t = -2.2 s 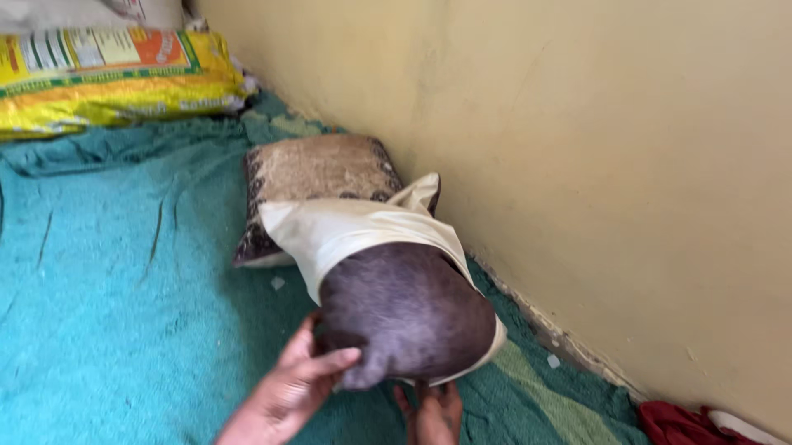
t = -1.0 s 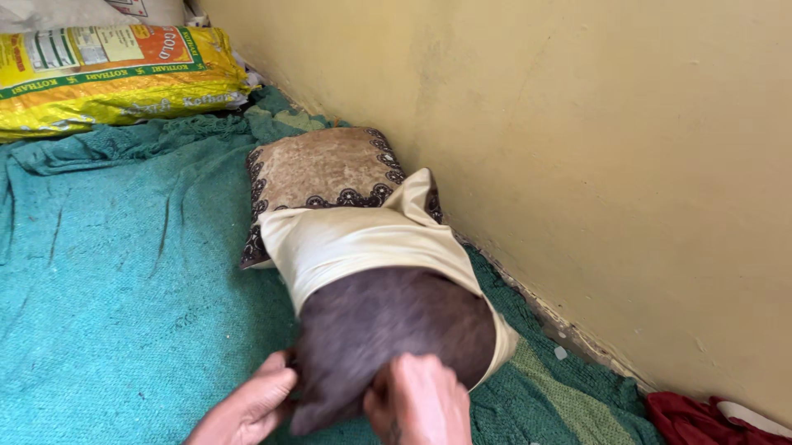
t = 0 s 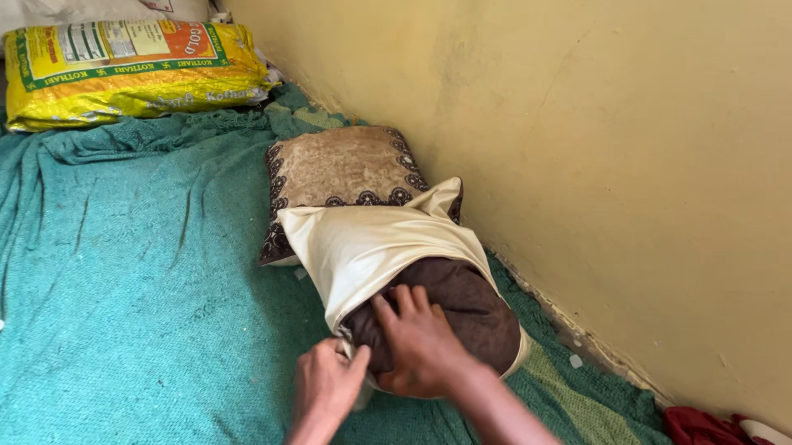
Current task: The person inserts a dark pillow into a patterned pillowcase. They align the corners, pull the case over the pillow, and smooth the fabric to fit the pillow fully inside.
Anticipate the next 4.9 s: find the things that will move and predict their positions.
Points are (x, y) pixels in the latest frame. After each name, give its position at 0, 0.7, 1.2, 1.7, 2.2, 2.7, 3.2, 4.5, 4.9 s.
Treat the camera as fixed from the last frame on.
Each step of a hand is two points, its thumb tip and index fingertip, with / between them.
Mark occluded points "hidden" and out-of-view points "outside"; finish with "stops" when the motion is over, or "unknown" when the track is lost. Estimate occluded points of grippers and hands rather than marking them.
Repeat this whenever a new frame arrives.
dark brown pillow: (433, 309) (418, 327) (422, 333) (417, 327) (437, 319) (425, 326) (442, 317) (412, 341) (416, 343)
cream-backed patterned pillowcase: (381, 245) (390, 257) (397, 260) (391, 253) (400, 248) (397, 250) (395, 242) (388, 270) (391, 263)
left hand: (365, 351)/(350, 359) (323, 306)/(333, 278) (332, 349)/(345, 348) (355, 339)/(355, 333) (380, 366)/(361, 357) (369, 357)/(349, 352) (391, 360)/(373, 356) (332, 384)/(326, 377) (337, 368)/(306, 327)
right hand: (377, 386)/(380, 294) (390, 339)/(378, 310) (394, 344)/(388, 294) (369, 369)/(374, 296) (417, 313)/(414, 277) (394, 368)/(409, 284) (406, 338)/(410, 285) (363, 403)/(361, 328) (448, 313)/(472, 268)

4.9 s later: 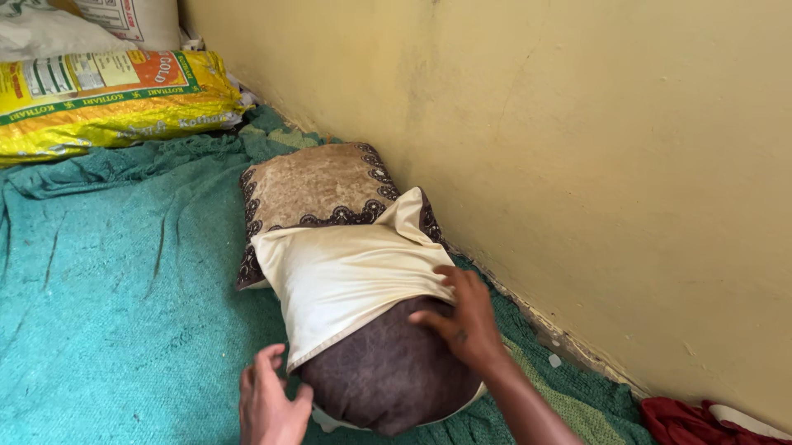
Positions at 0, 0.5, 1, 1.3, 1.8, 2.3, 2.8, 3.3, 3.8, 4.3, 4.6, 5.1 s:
dark brown pillow: (386, 352) (389, 361) (377, 366) (378, 376) (359, 342) (368, 353) (386, 353) (387, 369) (388, 361) (403, 321) (405, 325) (398, 340)
cream-backed patterned pillowcase: (356, 274) (359, 280) (352, 283) (360, 287) (358, 262) (359, 272) (375, 271) (369, 285) (369, 275) (365, 256) (362, 257) (372, 266)
left hand: (310, 385)/(277, 345) (340, 368)/(283, 329) (440, 375)/(419, 301) (425, 412)/(435, 338) (381, 349)/(393, 316) (454, 383)/(409, 304) (474, 379)/(442, 299) (476, 372)/(455, 306) (290, 385)/(286, 376) (357, 370)/(358, 362) (341, 351)/(346, 360) (358, 364)/(353, 355)
right hand: (414, 320)/(434, 273) (473, 326)/(471, 295) (475, 327)/(480, 304) (468, 359)/(486, 309) (456, 347)/(464, 300) (469, 358)/(491, 320) (480, 366)/(521, 341) (481, 370)/(512, 347) (445, 364)/(483, 318) (366, 377)/(352, 297) (392, 320)/(386, 282) (348, 396)/(351, 310)

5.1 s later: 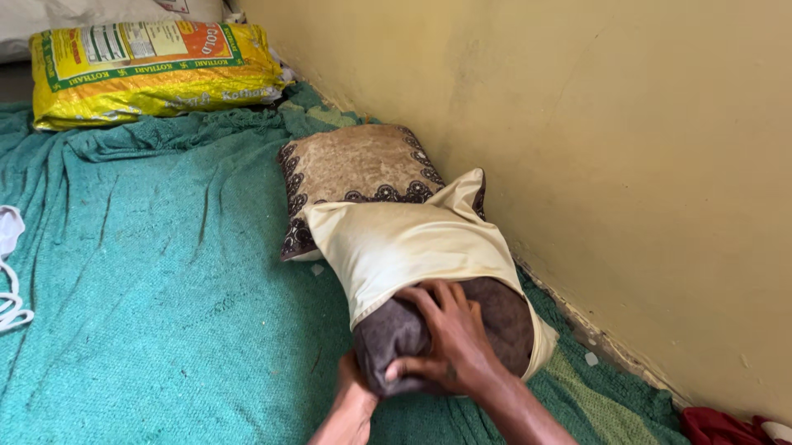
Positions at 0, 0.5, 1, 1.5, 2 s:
dark brown pillow: (441, 324) (441, 314) (438, 307) (435, 314) (431, 353)
cream-backed patterned pillowcase: (417, 247) (411, 244) (413, 236) (410, 244) (407, 270)
left hand: (395, 344)/(389, 335) (390, 342)/(387, 338) (389, 324)/(386, 323) (378, 331)/(384, 338) (346, 364)/(346, 379)
right hand: (394, 374)/(399, 290) (402, 348)/(408, 290) (408, 360)/(390, 326) (400, 344)/(404, 294) (363, 390)/(357, 369)

